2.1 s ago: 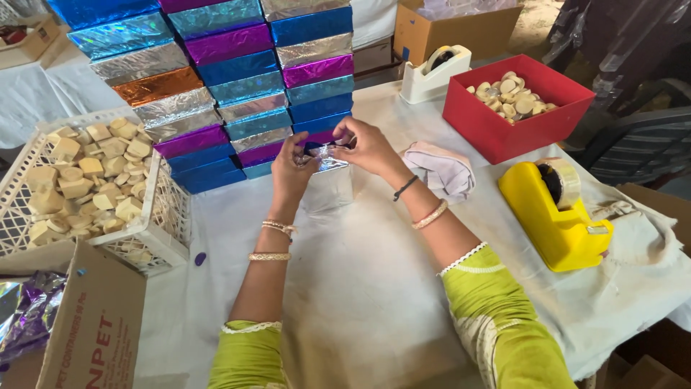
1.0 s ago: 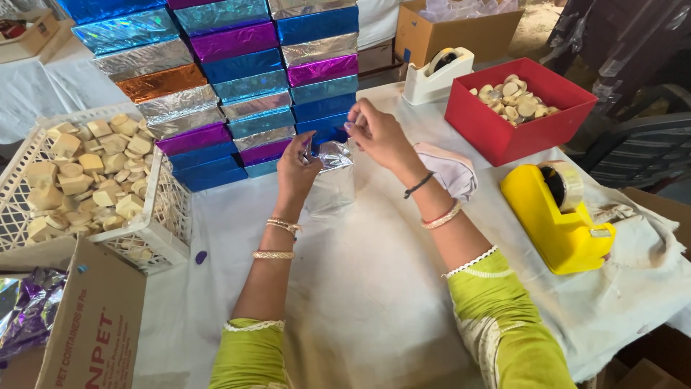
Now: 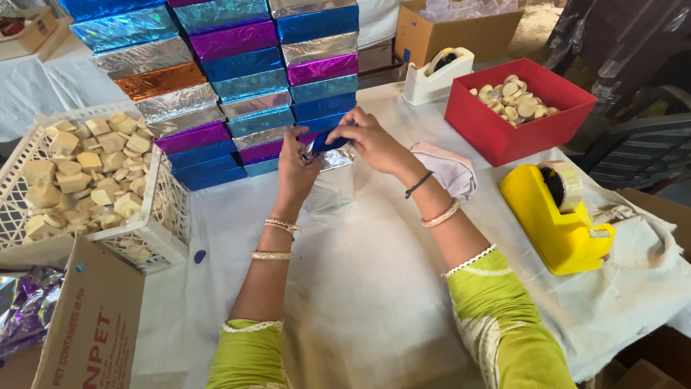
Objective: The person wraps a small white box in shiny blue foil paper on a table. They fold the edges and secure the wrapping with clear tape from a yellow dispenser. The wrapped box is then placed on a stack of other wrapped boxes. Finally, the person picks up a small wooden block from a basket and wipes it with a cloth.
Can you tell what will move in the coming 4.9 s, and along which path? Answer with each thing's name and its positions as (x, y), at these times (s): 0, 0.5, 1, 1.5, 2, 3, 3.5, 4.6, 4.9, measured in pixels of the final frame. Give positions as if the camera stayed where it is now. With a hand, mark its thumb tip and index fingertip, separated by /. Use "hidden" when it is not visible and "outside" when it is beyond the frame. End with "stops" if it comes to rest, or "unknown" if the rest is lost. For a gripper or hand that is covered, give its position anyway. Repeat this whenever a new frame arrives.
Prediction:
left hand: (320, 160)/(304, 129) (317, 159)/(306, 131) (320, 161)/(315, 136) (320, 158)/(331, 147) (317, 164)/(339, 153) (317, 161)/(338, 148) (319, 158)/(335, 146) (316, 157)/(315, 129) (313, 148)/(308, 125)
right hand: (354, 144)/(330, 142) (342, 146)/(340, 142) (335, 153)/(340, 143) (329, 148)/(335, 128) (341, 125)/(349, 111) (340, 145)/(340, 128) (345, 144)/(345, 125) (333, 157)/(328, 155) (334, 161)/(324, 160)

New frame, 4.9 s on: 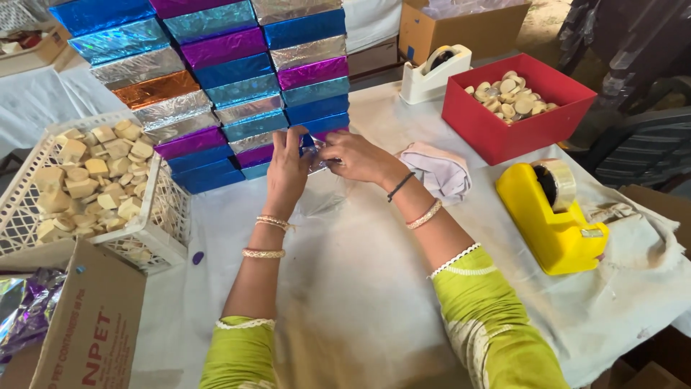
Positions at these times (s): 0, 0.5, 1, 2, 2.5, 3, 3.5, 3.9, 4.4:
left hand: (309, 153)/(303, 130) (290, 162)/(276, 137) (277, 141)/(260, 125) (296, 157)/(294, 155) (292, 150)/(291, 143) (297, 156)/(301, 151) (296, 160)/(303, 150) (296, 162)/(304, 154) (299, 160)/(308, 143)
right hand: (330, 166)/(320, 165) (324, 165)/(316, 163) (317, 167)/(313, 160) (321, 168)/(312, 156) (324, 168)/(314, 157) (322, 167)/(312, 154) (317, 148)/(321, 139) (317, 146)/(316, 142) (321, 147)/(311, 133)

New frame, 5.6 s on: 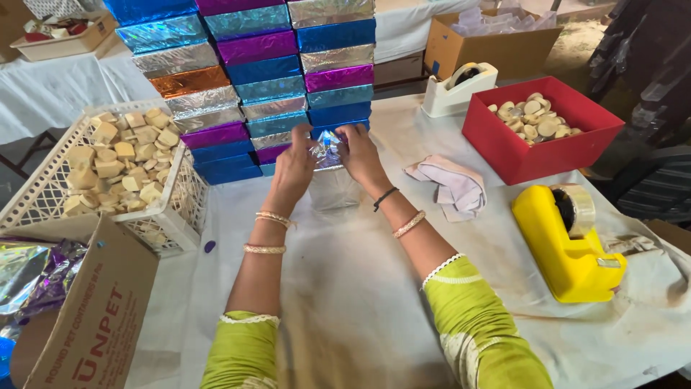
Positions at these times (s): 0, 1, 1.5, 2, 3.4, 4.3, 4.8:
left hand: (312, 155)/(309, 128) (312, 146)/(316, 139) (320, 150)/(316, 137) (319, 158)/(322, 153) (325, 171)/(330, 155) stops
right hand: (340, 144)/(339, 131) (341, 142)/(336, 136) (339, 146)/(340, 133) (339, 153)/(341, 151) (346, 165)/(345, 152) (603, 237)/(606, 230) (607, 238)/(605, 234)

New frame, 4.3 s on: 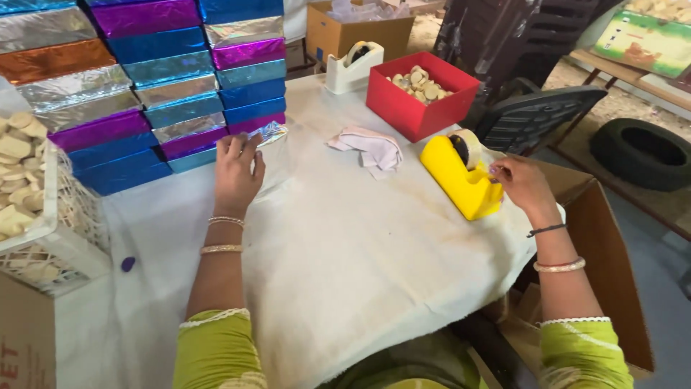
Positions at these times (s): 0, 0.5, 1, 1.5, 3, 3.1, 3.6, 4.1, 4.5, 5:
strip of clear tape: hidden (494, 163) (501, 171) (502, 181) (479, 200) (436, 185) (270, 129) (266, 136) (269, 136) hidden
right hand: (494, 170)/(494, 165) (497, 170)/(495, 168) (507, 175)/(504, 169) (508, 189)/(511, 187) (479, 200)/(483, 197) (435, 188)/(439, 184) (271, 124)/(277, 121) (267, 133)/(275, 122) (267, 136)/(278, 121) (273, 134)/(277, 127)

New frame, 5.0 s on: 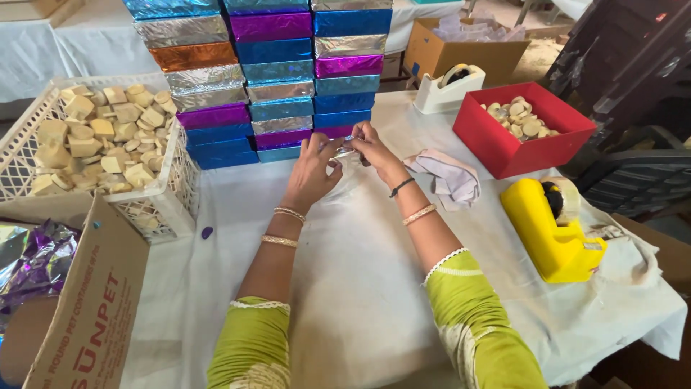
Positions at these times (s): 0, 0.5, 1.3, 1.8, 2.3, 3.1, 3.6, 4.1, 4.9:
small box wrapped in silver foil: (341, 168) (331, 158) (331, 164) (311, 148) (312, 142) outside outside outside hidden
left hand: (337, 168)/(342, 140) (335, 174)/(331, 148) (311, 163)/(303, 144) (289, 150)/(283, 135) (275, 142)/(278, 137) (297, 175)/(298, 174) (296, 175)/(299, 174) (302, 171)/(304, 170) (120, 113)/(98, 93)
right hand: (350, 142)/(355, 136) (353, 133)/(345, 147) (352, 150)/(347, 145) (371, 127)/(371, 122) (330, 165)/(316, 145) outside outside (354, 97)/(348, 89) (347, 186)/(363, 183)

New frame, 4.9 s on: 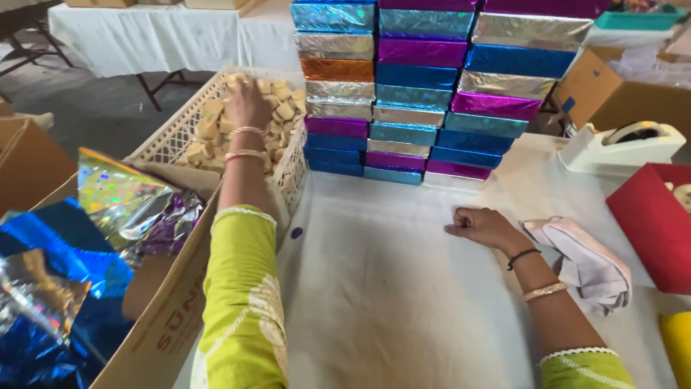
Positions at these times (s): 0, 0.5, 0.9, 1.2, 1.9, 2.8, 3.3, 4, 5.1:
handful of small wooden blocks: hidden hidden hidden hidden hidden hidden hidden (269, 130) (266, 96)
left hand: (266, 101)/(255, 80) (278, 139)/(269, 144) (285, 143)/(272, 152) (281, 142)/(285, 136) (293, 122)/(287, 120) (290, 136)/(292, 125) (298, 122)/(288, 134) (296, 151)/(285, 164) (284, 119)/(272, 78)

